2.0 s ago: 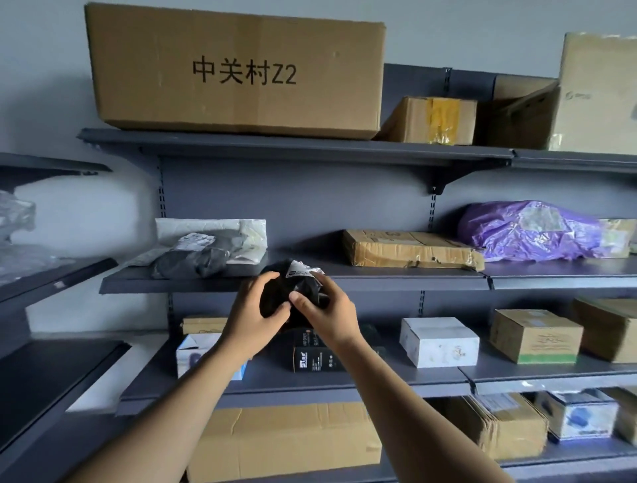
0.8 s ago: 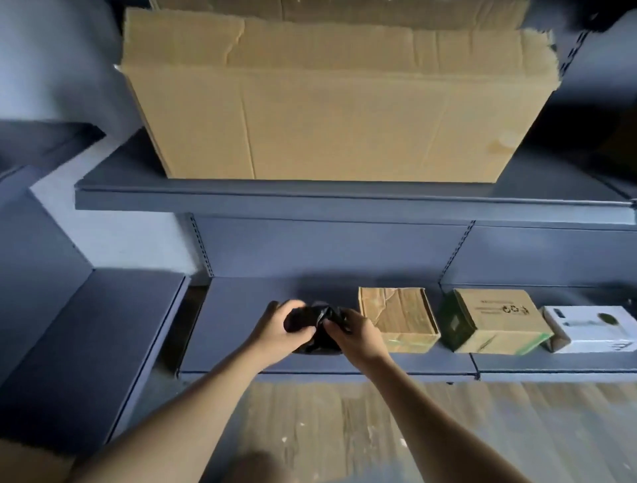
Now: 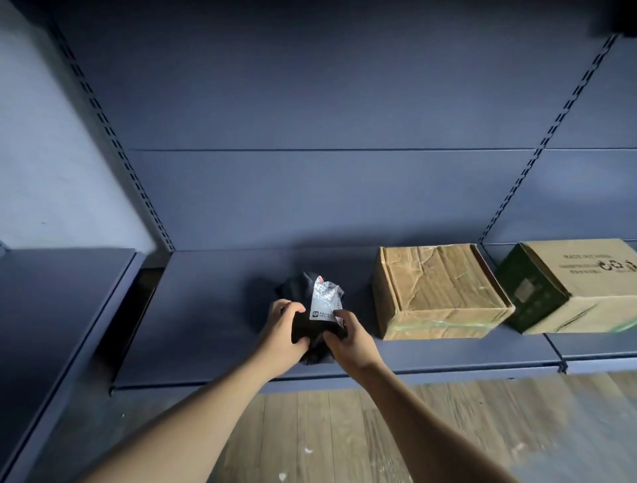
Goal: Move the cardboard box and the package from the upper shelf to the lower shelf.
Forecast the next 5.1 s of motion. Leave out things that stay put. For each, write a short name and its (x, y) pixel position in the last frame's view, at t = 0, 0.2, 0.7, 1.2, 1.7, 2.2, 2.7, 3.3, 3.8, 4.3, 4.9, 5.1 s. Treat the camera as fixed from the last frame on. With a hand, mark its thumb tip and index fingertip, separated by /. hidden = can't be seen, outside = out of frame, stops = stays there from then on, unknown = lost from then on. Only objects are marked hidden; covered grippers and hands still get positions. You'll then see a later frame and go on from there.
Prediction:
left hand: (303, 341)/(303, 314) (307, 337)/(305, 311) (298, 317)/(291, 302) unknown
right hand: (327, 334)/(332, 315) (327, 329)/(332, 311) (328, 320)/(341, 302) unknown

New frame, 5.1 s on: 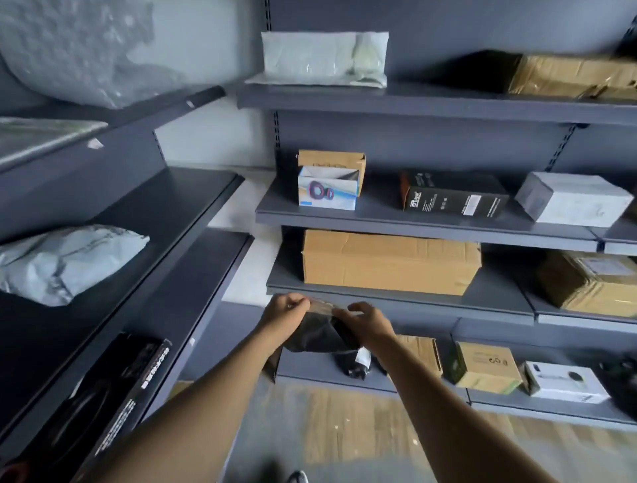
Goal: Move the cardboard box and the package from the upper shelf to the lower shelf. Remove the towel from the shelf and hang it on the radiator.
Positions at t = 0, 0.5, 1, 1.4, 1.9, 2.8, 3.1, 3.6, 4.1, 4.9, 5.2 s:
grey plastic mailer package with barcode label: (318, 329) (313, 366) (313, 362) (311, 360) (312, 355) (309, 326) hidden hidden hidden hidden hidden
left hand: (305, 302)/(314, 304) (304, 348)/(308, 349) (305, 364)/(308, 357) (304, 365)/(303, 356) (307, 360)/(304, 348) (345, 189)/(343, 170) outside outside outside unknown
right hand: (333, 307)/(344, 315) (320, 351)/(328, 358) (315, 367)/(322, 357) (314, 367)/(318, 358) (315, 363)/(319, 355) (367, 198)/(380, 182) outside outside outside unknown

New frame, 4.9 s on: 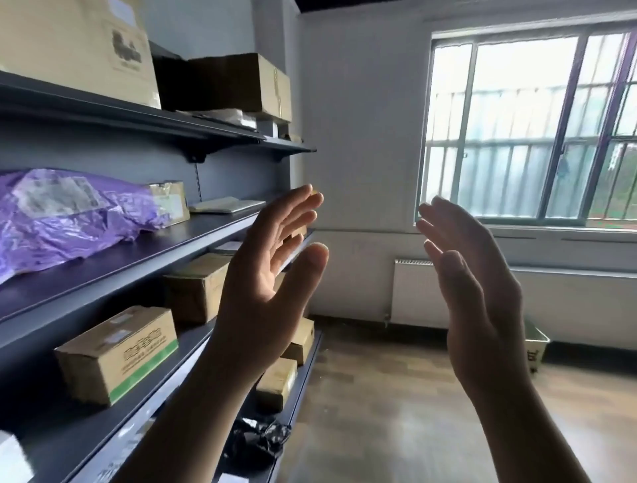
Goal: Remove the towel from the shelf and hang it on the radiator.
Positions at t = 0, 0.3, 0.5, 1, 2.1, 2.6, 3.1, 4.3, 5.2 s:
yellow towel with white trim: (309, 193) (309, 193) (309, 193) (309, 193) (309, 193) (309, 193) (309, 193) (320, 187) (372, 186)
left hand: (321, 239)/(312, 188) (315, 208)/(315, 186) (312, 184)/(313, 170) (341, 185)/(341, 178) (347, 173)/(347, 168) (337, 174)/(335, 169) (318, 174)/(312, 171) (312, 184)/(312, 178) (365, 179)/(364, 178)
right hand: (451, 249)/(430, 203) (369, 213)/(372, 194) (355, 188)/(362, 174) (360, 186)/(365, 178) (356, 172)/(358, 168) (344, 172)/(342, 169) (318, 174)/(314, 172) (313, 181)/(314, 181) (375, 180)/(376, 180)

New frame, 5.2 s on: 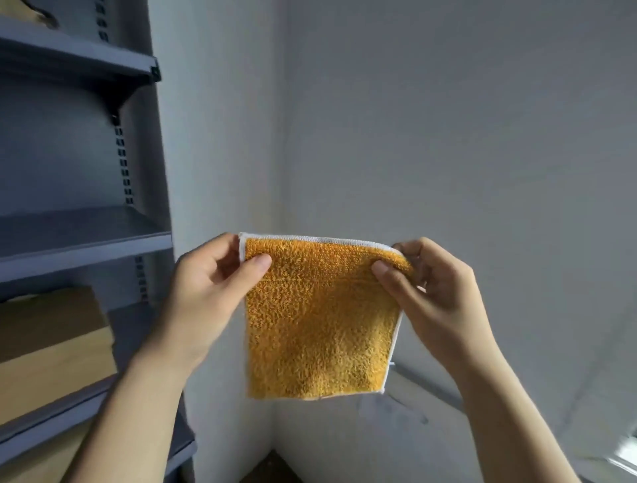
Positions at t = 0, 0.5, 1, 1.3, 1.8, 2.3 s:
yellow towel with white trim: (320, 317) outside outside outside outside outside
left hand: (273, 258)/(277, 251) (605, 331)/(615, 324) outside (630, 482)/(635, 480) outside outside
right hand: (372, 270)/(382, 272) outside outside outside outside outside

